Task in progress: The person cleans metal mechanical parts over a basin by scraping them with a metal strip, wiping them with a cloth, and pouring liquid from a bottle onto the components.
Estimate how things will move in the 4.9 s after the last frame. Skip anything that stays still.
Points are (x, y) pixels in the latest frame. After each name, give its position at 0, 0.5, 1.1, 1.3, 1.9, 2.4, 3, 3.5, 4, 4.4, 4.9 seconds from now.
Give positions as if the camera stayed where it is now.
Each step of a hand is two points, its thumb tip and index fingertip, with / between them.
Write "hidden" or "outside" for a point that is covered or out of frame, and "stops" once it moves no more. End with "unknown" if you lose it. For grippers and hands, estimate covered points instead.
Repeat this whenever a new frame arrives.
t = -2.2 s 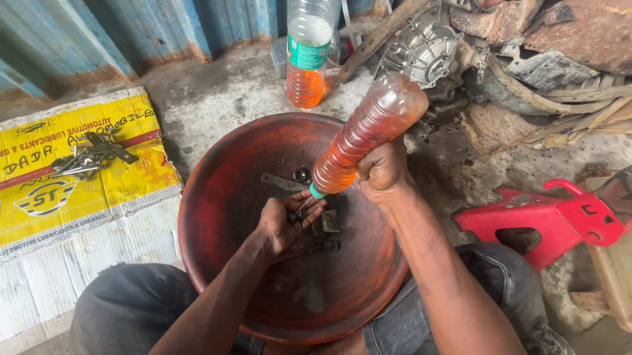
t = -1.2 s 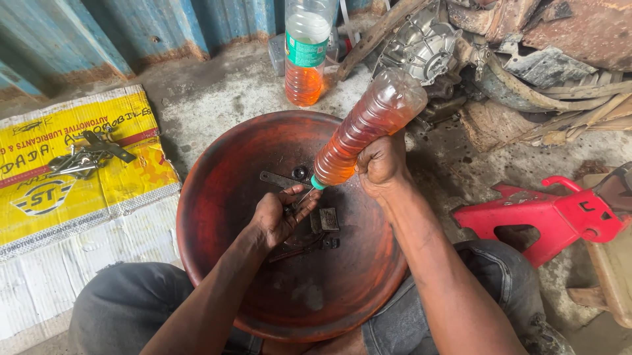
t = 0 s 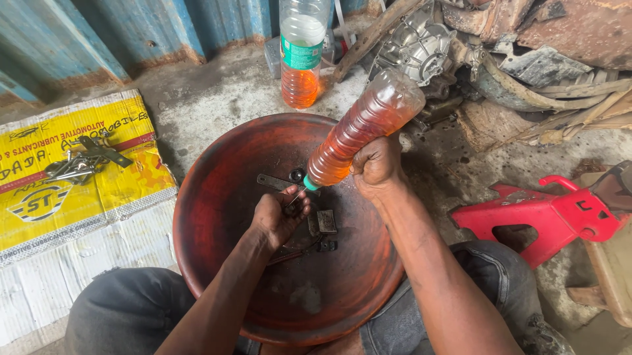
small metal nut and fittings: (291, 207) (293, 212) (296, 213) (293, 212) (294, 210) (298, 208) (293, 202) (298, 195) (287, 179) (289, 173) hidden
left hand: (289, 196)/(297, 188) (288, 190)/(304, 193) (293, 208)/(303, 196) (294, 202)/(304, 197) (294, 199)/(305, 200) (290, 197)/(308, 202) (284, 189)/(304, 200) (291, 191)/(305, 193) (290, 170)/(299, 171) (291, 183)/(294, 179) (274, 192)/(275, 170)
right hand: (350, 154)/(351, 124) (348, 157)/(349, 126) (352, 153)/(358, 123) (354, 152)/(356, 123) (357, 153)/(362, 123) (353, 153)/(357, 125) (359, 154)/(367, 119) (363, 153)/(366, 141) (381, 140)/(373, 120) (384, 133)/(367, 128) (381, 130)/(361, 131)

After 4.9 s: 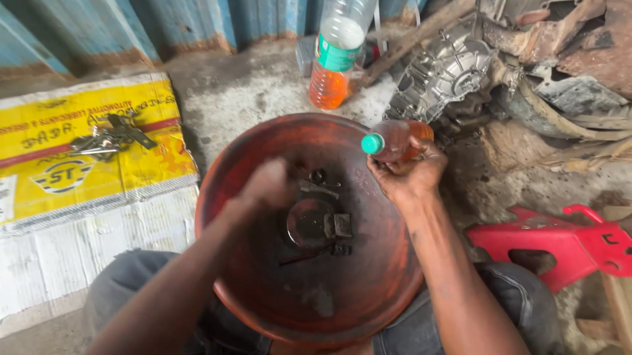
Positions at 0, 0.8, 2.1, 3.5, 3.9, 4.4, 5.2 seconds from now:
small plastic bottle of orange liquid with green cap: (398, 140) (370, 137) (390, 118) (387, 111) stops
small grey folded cloth pad: (343, 225) (343, 225) (343, 225) (335, 210) (334, 176) (320, 181) (304, 194)
left hand: (301, 188)/(304, 167) (157, 139)/(125, 122) (302, 214)/(302, 207) (298, 190)/(304, 196) (302, 198)/(309, 196) (304, 201)/(315, 200) (297, 188)/(314, 187)
right hand: (418, 137)/(394, 136) (400, 139)/(385, 135) (404, 117)/(395, 122) (335, 208)/(338, 200) (329, 184)/(339, 171) (323, 188)/(332, 176) (297, 202)/(310, 182)

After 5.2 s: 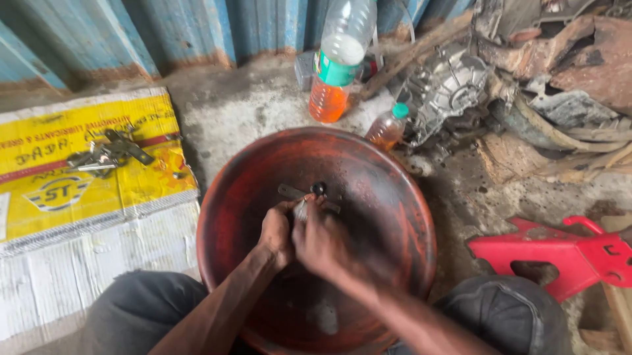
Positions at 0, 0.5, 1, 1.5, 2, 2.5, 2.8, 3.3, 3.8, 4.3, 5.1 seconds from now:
small grey folded cloth pad: (302, 209) (308, 207) (332, 202) (332, 217) (331, 232) (310, 211) (310, 209) (315, 202) (319, 239) (299, 221) (327, 247)
round black metal part: (319, 188) (319, 188) (319, 188) (320, 198) (321, 208) (306, 210) (296, 211) (292, 221) (288, 230) (291, 228) (296, 224)
left hand: (295, 202)/(313, 202) (294, 206)/(310, 195) (292, 205)/(304, 202) (320, 200)/(311, 188) (304, 199)/(312, 198) (294, 195)/(314, 210) (287, 183)/(311, 200) (295, 196)/(308, 204) (284, 195)/(286, 203) (295, 198)/(313, 203) (293, 211)/(296, 204)
right hand: (296, 218)/(309, 197) (305, 214)/(317, 199) (331, 207)/(344, 197) (342, 230)/(342, 215) (335, 236)/(341, 224) (300, 227)/(310, 213) (301, 229)/(311, 208) (311, 210)/(322, 198) (322, 246)/(325, 239) (295, 230)/(305, 220) (329, 235)/(335, 238)

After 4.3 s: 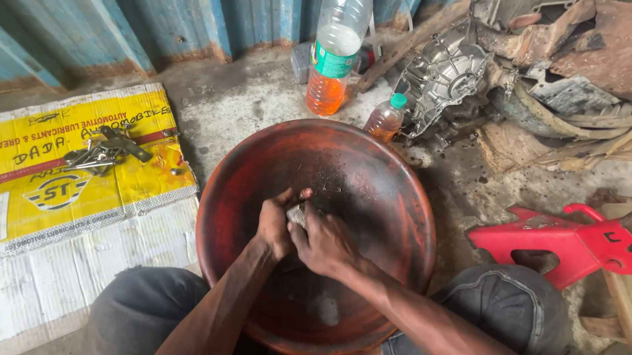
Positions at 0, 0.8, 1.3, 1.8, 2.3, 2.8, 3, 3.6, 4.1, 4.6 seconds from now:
small plastic bottle of orange liquid with green cap: (385, 118) (385, 118) (385, 118) (382, 112) (392, 165) (408, 160) stops
small grey folded cloth pad: (297, 214) (326, 241) stops
round black metal part: (289, 220) (294, 217) (295, 220) (301, 218) (314, 220) (307, 219) stops
left hand: (293, 192)/(311, 197) (292, 204)/(294, 198) (293, 199)/(299, 199) (293, 197)/(310, 200) (313, 217)/(325, 207) (322, 224)/(324, 209) (322, 228)/(325, 212) (321, 232)/(326, 203) (322, 227)/(326, 212) (323, 228)/(324, 213)
right hand: (293, 224)/(304, 214) (328, 228)/(334, 231) (420, 104)/(377, 118) (391, 102)/(379, 104) (377, 189)/(368, 163) (384, 172)/(385, 159) (383, 169)/(386, 158) (389, 173)/(391, 156) (387, 174)/(388, 160) (386, 174)/(390, 161)

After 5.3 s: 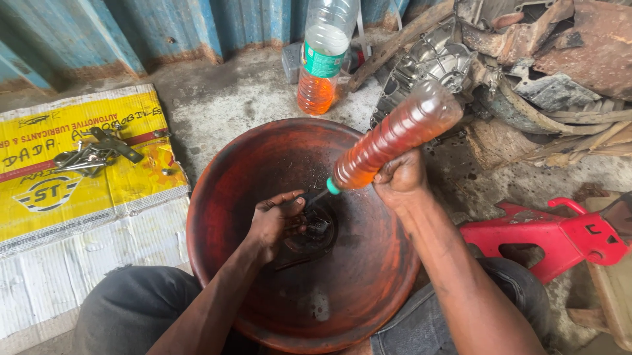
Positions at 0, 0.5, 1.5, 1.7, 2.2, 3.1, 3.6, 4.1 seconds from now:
left hand: (301, 200)/(304, 194) (290, 199)/(298, 195) (294, 194)/(314, 199) (291, 192)/(310, 200) (290, 191)/(311, 202) (287, 190)/(310, 198) (278, 191)/(305, 196) (283, 195)/(303, 196)

